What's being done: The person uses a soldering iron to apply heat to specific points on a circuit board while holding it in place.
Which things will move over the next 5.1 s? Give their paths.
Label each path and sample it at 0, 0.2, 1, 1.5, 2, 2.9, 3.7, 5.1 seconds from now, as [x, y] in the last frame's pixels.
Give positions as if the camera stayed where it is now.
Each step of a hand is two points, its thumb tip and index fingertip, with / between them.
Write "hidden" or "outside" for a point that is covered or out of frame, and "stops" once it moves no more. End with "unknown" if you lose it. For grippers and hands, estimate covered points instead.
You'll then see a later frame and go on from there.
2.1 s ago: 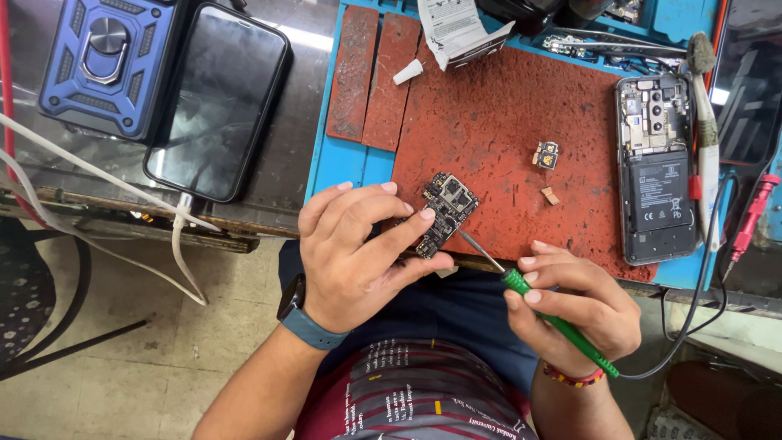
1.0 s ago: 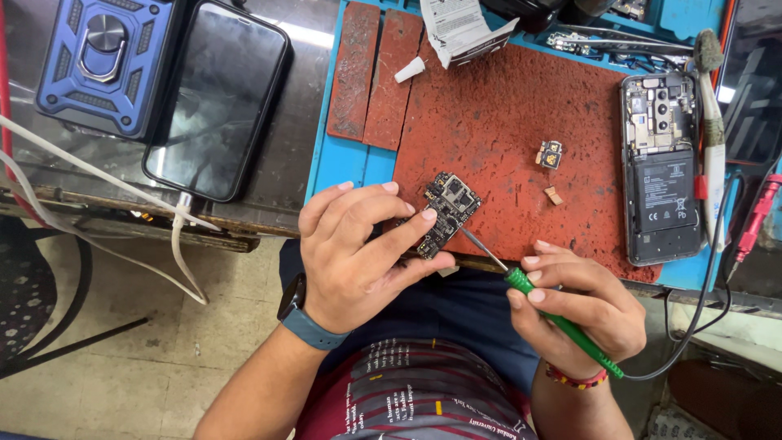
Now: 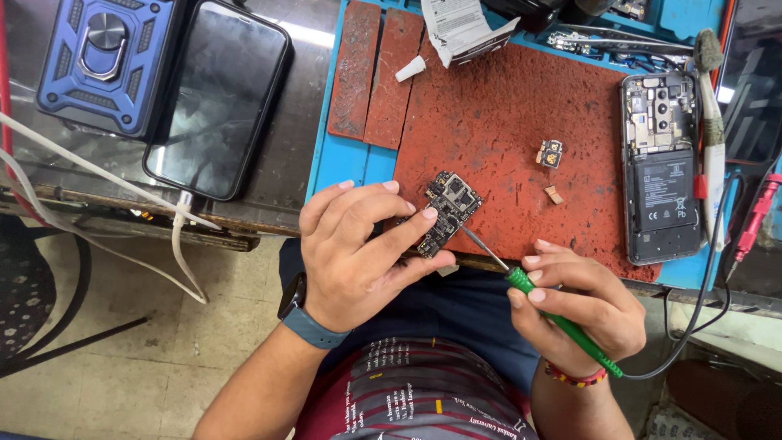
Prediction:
right hand: [513, 286]/[542, 289] [514, 288]/[540, 290] [511, 287]/[538, 290] [510, 290]/[537, 291] [505, 293]/[532, 297] [500, 296]/[525, 298] [510, 286]/[537, 287] [509, 287]/[536, 287]

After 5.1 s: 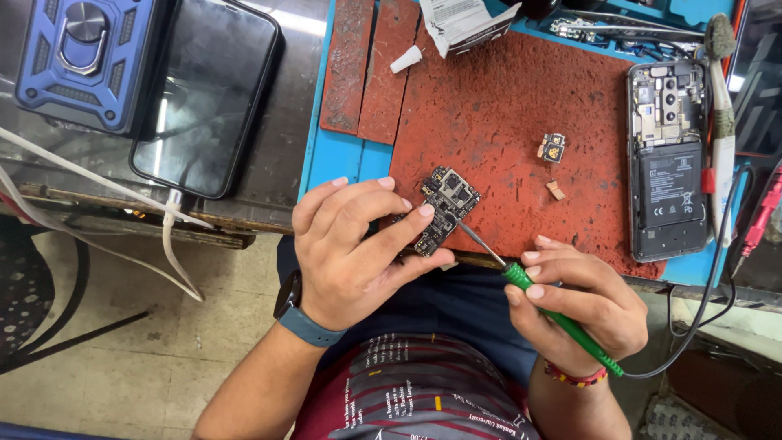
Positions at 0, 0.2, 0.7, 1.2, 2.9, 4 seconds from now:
green soldering iron: [540, 298] [541, 299] [545, 300] [549, 297] [552, 298] [558, 297]
right hand: [511, 284]/[539, 284] [510, 283]/[537, 285] [515, 285]/[543, 287] [521, 281]/[550, 283] [522, 281]/[552, 284] [526, 276]/[556, 282]

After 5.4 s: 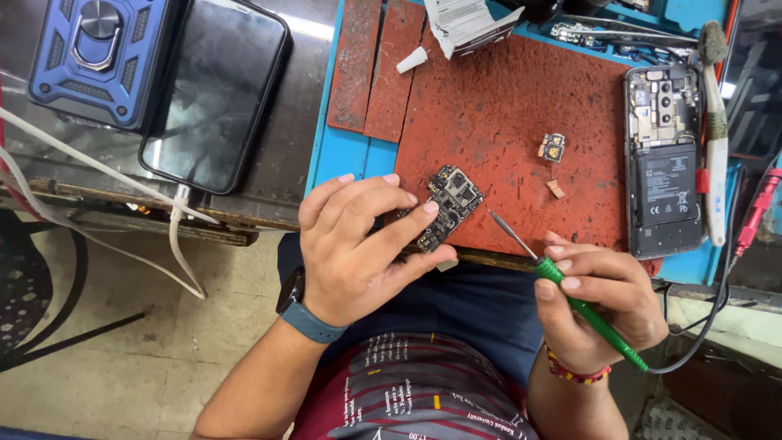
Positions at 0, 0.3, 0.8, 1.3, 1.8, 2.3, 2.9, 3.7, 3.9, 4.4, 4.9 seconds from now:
green soldering iron: [568, 291] [576, 298] [632, 313] [628, 302] [620, 304] [617, 299] [612, 304] outside outside [585, 276] [496, 162]
left hand: [451, 248]/[431, 210] [449, 247]/[428, 198] [448, 250]/[433, 211] [320, 114]/[282, 47] [280, 88]/[253, 37] [307, 200]/[300, 172] [359, 290]/[359, 276] [358, 276]/[362, 264] [355, 276]/[358, 264] [356, 278]/[359, 266] [358, 280]/[361, 271]
right hand: [544, 275]/[574, 278] [554, 286]/[582, 289] [609, 298]/[636, 302] [606, 283]/[630, 290] [596, 282]/[620, 290] [593, 280]/[617, 286] [584, 283]/[610, 290] outside outside [570, 270]/[605, 275] [498, 177]/[515, 161]

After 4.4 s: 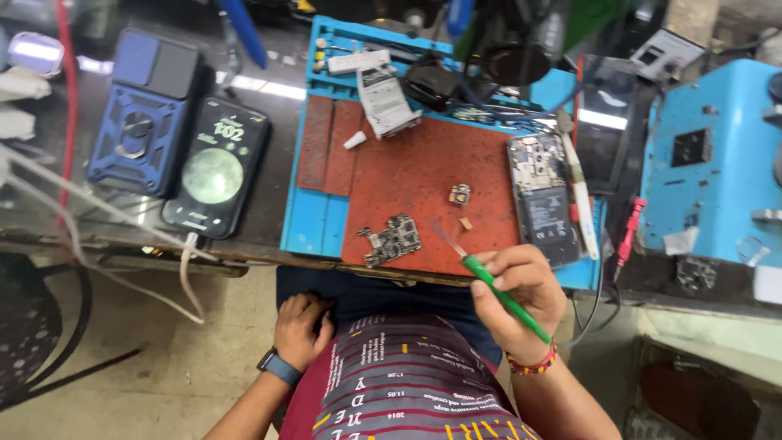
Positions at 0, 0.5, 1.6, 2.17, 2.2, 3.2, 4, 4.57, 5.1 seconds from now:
green soldering iron: [491, 282] [417, 201] [385, 182] [385, 180] [385, 180] [393, 174] [451, 225] [487, 259] [470, 276]
black phone circuit board: [391, 241] [391, 241] [391, 241] [391, 241] [391, 241] [391, 241] [391, 241] [391, 241] [371, 248]
left hand: [327, 314]/[329, 303] [327, 315]/[330, 307] [325, 316]/[328, 307] [326, 316]/[329, 308] [326, 316]/[329, 308] [327, 316]/[329, 308] [325, 315]/[328, 306] [339, 305]/[334, 295] [373, 279]/[344, 236]
right hand: [482, 279]/[503, 279] [420, 211]/[428, 199] [387, 195]/[392, 180] [384, 190]/[388, 174] [384, 190]/[388, 175] [388, 184]/[393, 169] [458, 229]/[457, 220] [472, 259]/[483, 251] [454, 277]/[465, 270]

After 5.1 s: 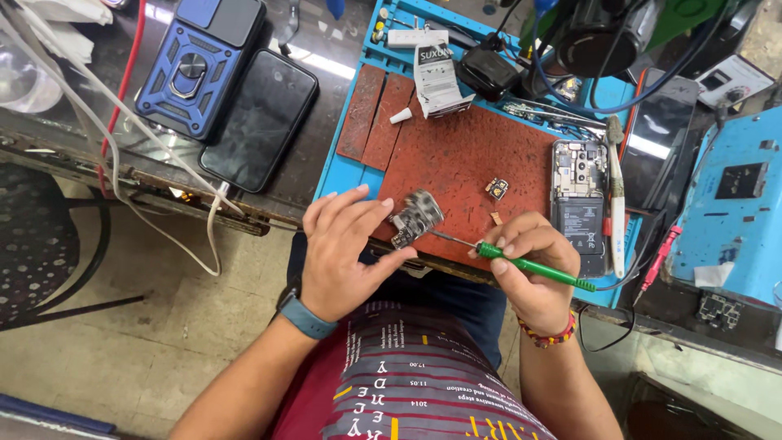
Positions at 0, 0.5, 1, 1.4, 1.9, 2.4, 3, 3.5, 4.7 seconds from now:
green soldering iron: [513, 260] [516, 254] [520, 246] [524, 244] [512, 244] stops
left hand: [410, 250]/[390, 201] [401, 240]/[384, 188] [398, 233]/[398, 186] [413, 247]/[419, 182] [409, 245]/[412, 188] stops
right hand: [496, 260]/[509, 254] [498, 253]/[511, 248] [504, 245]/[519, 238] [511, 245]/[525, 236] [493, 242]/[506, 237] [489, 241]/[500, 237] stops

